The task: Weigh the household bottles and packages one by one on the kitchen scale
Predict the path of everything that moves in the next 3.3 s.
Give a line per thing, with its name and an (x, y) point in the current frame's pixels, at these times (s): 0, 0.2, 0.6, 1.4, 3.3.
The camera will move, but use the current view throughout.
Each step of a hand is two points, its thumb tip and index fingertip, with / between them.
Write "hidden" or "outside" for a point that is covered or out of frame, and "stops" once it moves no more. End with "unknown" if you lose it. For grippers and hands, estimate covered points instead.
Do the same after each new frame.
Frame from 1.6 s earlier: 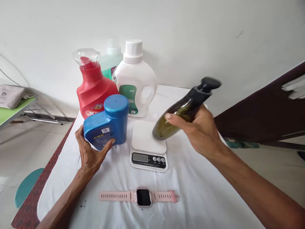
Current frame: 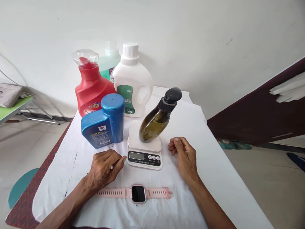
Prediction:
olive green pump bottle: (156, 121) (156, 121) (155, 121) (105, 155) (112, 156)
left hand: (122, 157)/(120, 167) (123, 157)/(120, 167) (107, 154)/(106, 163) (68, 145)/(75, 147) (79, 179)/(69, 178)
right hand: (175, 137)/(170, 143) (173, 137)/(171, 142) (143, 123)/(156, 105) (89, 166)/(98, 145) (191, 167)/(190, 157)

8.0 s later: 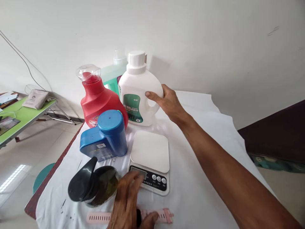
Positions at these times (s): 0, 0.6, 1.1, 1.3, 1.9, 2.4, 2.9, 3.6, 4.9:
white detergent jug with green label: (139, 92) (142, 95) (192, 93) (200, 115) (199, 125) (196, 124) stops
left hand: (148, 209)/(142, 179) (143, 167)/(129, 150) (151, 174)/(138, 151) (150, 175)/(137, 151) (149, 181)/(134, 153) (153, 197)/(135, 161) (110, 198)/(54, 193) (114, 175)/(102, 167) (135, 221)/(138, 206)
right hand: (143, 94)/(149, 91) (145, 91)/(156, 101) (205, 102)/(238, 123) (211, 129)/(248, 151) (247, 132)/(240, 151) outside/(242, 146) (261, 171)/(225, 167) (230, 165)/(204, 165) (218, 162)/(199, 166)

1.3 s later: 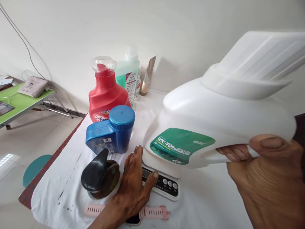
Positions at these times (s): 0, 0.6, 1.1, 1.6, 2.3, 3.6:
white detergent jug with green label: (217, 118) (214, 127) (209, 127) stops
left hand: (153, 173)/(140, 148) (151, 178)/(137, 151) (157, 194)/(138, 158) (115, 192)/(62, 181) (116, 170)/(103, 161) (134, 216)/(138, 202)
right hand: (227, 132)/(260, 157) (275, 137)/(254, 156) outside/(251, 152) (266, 177)/(228, 171) (234, 169)/(206, 168) (222, 166)/(201, 168)

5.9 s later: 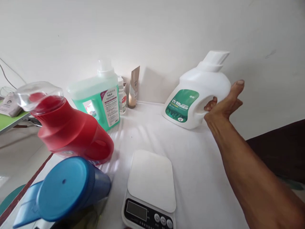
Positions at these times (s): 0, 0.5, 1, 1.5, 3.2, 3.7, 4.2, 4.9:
white detergent jug with green label: (198, 95) (192, 88) (172, 98) stops
red OMO detergent bottle: (74, 132) (74, 132) (74, 132) (65, 138) (188, 169) (177, 152) (171, 165) (172, 166)
right hand: (237, 83)/(220, 95) (227, 81)/(203, 86) (183, 88)/(189, 89) (67, 137)/(83, 139) (247, 148)/(240, 155) (214, 146)/(213, 152) (258, 183)/(208, 173) (207, 196)/(187, 196)

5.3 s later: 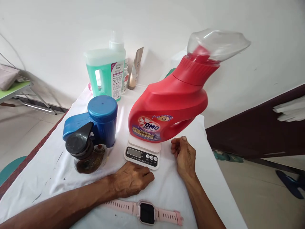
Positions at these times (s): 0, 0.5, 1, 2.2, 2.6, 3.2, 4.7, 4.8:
red OMO detergent bottle: (169, 107) (169, 107) (170, 106) hidden (200, 86) stops
blue plastic bottle: (94, 123) (94, 123) (94, 123) (94, 123) (94, 123) (93, 123) (174, 121) (174, 121)
left hand: (146, 176)/(146, 181) (146, 177)/(145, 183) (148, 176)/(146, 180) (151, 183)/(147, 180) (148, 178)/(149, 178) (148, 179)/(151, 177) (150, 178)/(147, 178) (150, 178)/(147, 179)
right hand: (184, 136)/(172, 144) (204, 126)/(191, 120) (191, 107)/(189, 117) unknown

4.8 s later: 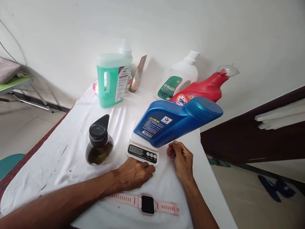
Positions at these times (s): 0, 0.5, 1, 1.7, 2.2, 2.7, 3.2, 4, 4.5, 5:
blue plastic bottle: (174, 122) (174, 122) (174, 122) (175, 118) (172, 95) (167, 93) (145, 82) stops
translucent jug of green liquid: (114, 77) (114, 77) (114, 77) (114, 77) (114, 77) (114, 77) (113, 79) (134, 86) (165, 93) (181, 106)
right hand: (175, 142)/(169, 149) (173, 142)/(170, 149) (164, 145)/(172, 132) (160, 127)/(168, 126) (162, 99)/(174, 99) (160, 103)/(176, 99) (85, 78)/(95, 82) (125, 71)/(134, 85) (166, 75)/(178, 96) (198, 108)/(201, 122)

